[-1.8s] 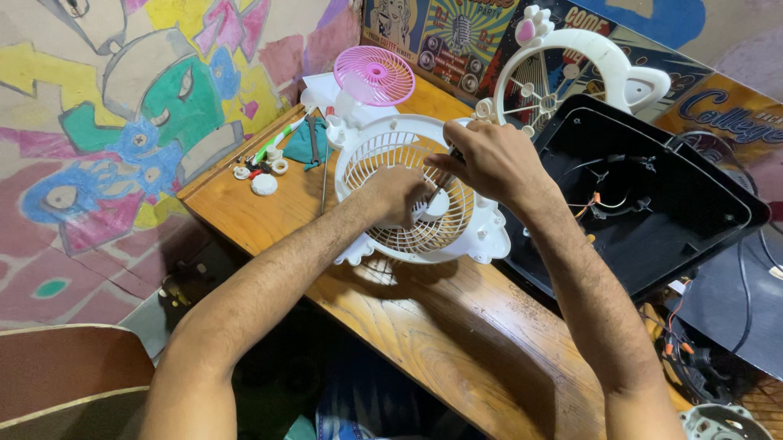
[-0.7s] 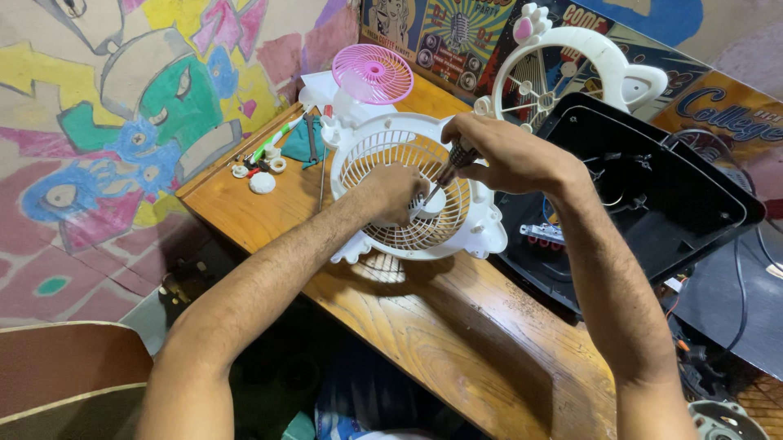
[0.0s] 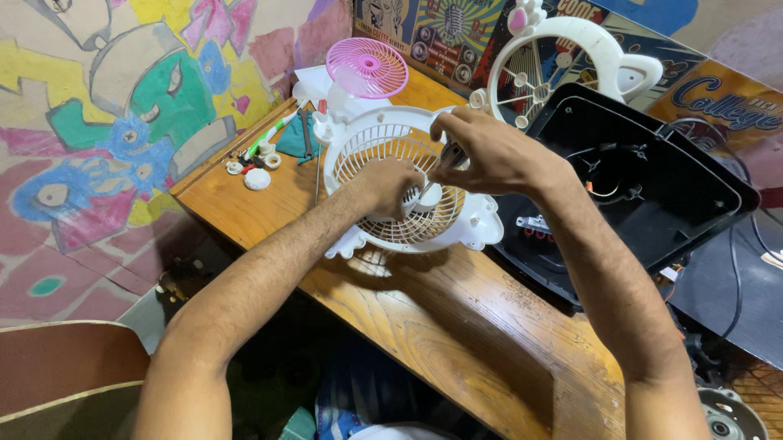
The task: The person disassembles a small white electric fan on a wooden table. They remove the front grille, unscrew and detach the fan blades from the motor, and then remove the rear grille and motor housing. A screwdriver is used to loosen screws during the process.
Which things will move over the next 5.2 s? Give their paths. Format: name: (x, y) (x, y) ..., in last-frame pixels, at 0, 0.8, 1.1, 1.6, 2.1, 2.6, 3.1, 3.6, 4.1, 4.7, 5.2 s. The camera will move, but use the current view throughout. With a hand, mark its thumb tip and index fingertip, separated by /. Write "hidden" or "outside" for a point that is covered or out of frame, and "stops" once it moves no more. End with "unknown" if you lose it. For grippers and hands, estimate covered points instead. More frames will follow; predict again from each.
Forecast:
dark-handled screwdriver: (439, 171) (443, 169) (443, 170) (445, 171) (442, 169) (446, 166) (441, 164) (445, 166) (442, 167) (449, 163) (454, 157)
left hand: (398, 220)/(419, 194) (397, 219)/(420, 193) (397, 220)/(417, 195) (398, 222)/(419, 194) (398, 219)/(420, 193) (397, 220)/(420, 193) (402, 222)/(420, 190) (405, 220)/(419, 194) (406, 219)/(422, 194) (401, 219)/(418, 181) (414, 222)/(420, 176)
right hand: (432, 181)/(436, 137) (439, 161)/(439, 126) (446, 162)/(463, 131) (446, 163)/(460, 133) (434, 167)/(436, 134) (447, 174)/(440, 132) (435, 177)/(441, 136) (437, 161)/(451, 131) (444, 176)/(437, 141) (451, 158)/(457, 111) (466, 133)/(482, 108)

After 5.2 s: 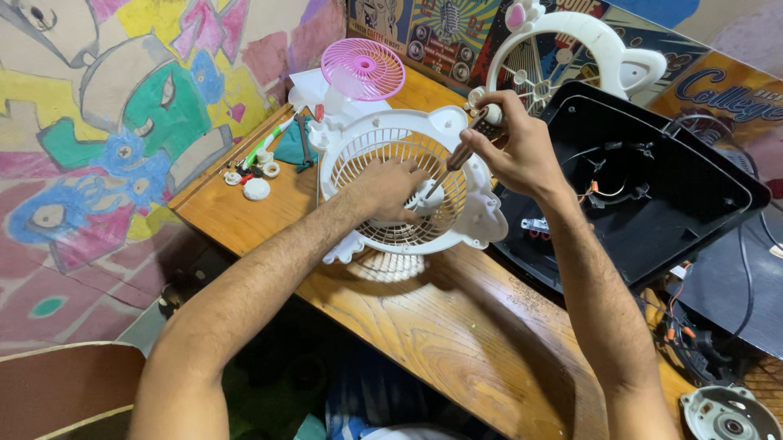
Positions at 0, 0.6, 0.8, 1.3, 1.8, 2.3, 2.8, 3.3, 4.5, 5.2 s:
left hand: (417, 226)/(421, 179) (423, 219)/(416, 187) (419, 218)/(417, 195) (421, 219)/(420, 199) (418, 218)/(415, 199) (419, 219)/(417, 198) (418, 218)/(418, 197) (423, 218)/(417, 200) (421, 216)/(425, 197) (420, 220)/(426, 196)
right hand: (467, 136)/(483, 109) (465, 133)/(481, 105) (463, 143)/(467, 113) (449, 143)/(473, 130) (458, 147)/(471, 109) (467, 150)/(475, 117) (458, 145)/(472, 128) (456, 153)/(463, 119) (444, 140)/(461, 108) (443, 140)/(458, 112)

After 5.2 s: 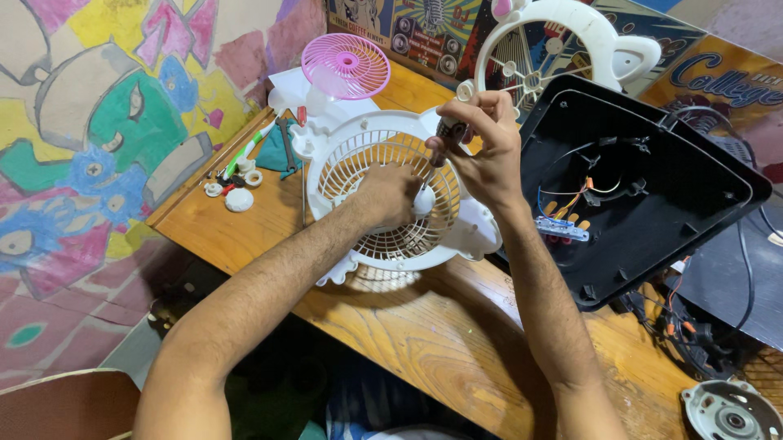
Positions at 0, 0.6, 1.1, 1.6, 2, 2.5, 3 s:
right hand: (427, 141)/(442, 113) (441, 132)/(446, 104) (457, 128)/(446, 98) (429, 140)/(447, 112) (440, 130)/(450, 107) (451, 138)/(445, 104) (453, 133)/(451, 107)

